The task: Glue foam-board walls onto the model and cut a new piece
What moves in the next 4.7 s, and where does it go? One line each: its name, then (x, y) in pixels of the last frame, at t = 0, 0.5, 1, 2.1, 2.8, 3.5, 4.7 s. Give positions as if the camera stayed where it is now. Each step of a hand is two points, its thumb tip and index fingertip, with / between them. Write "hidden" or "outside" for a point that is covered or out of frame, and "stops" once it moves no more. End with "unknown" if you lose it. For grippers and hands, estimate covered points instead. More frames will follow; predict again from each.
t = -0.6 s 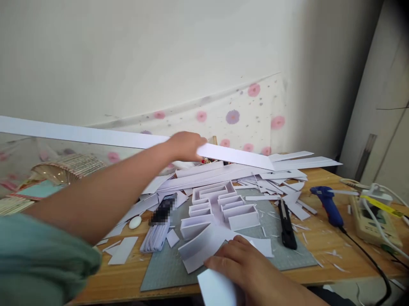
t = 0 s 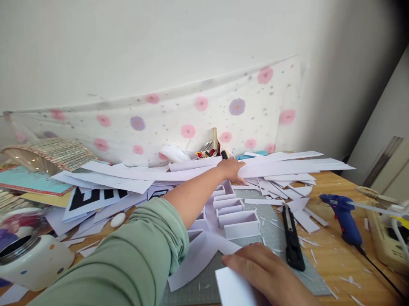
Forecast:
small white foam-board piece: (235, 289) (245, 249) (202, 301) (184, 289) outside outside outside
black utility knife: (292, 240) (292, 240) (292, 240) hidden outside outside outside
left hand: (247, 185)/(245, 166) (219, 203)/(222, 198) (183, 287)/(184, 289) outside/(185, 258) outside/(191, 279) outside outside
right hand: (236, 304)/(222, 265) (233, 268)/(241, 222) outside/(204, 272) unknown

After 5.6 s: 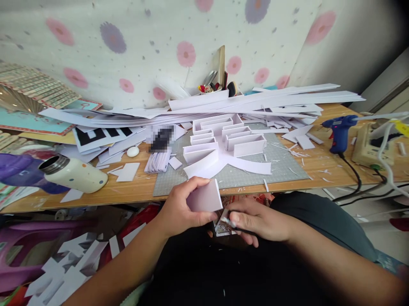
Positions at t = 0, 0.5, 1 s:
small white foam-board piece: (205, 198) (194, 195) (212, 200)
black utility knife: (242, 224) (278, 171) (316, 152)
left hand: (215, 217)/(211, 186) (206, 206)/(197, 177) (205, 200)/(214, 182)
right hand: (228, 215)/(233, 235) (275, 166)/(263, 171) (233, 174)/(232, 179)

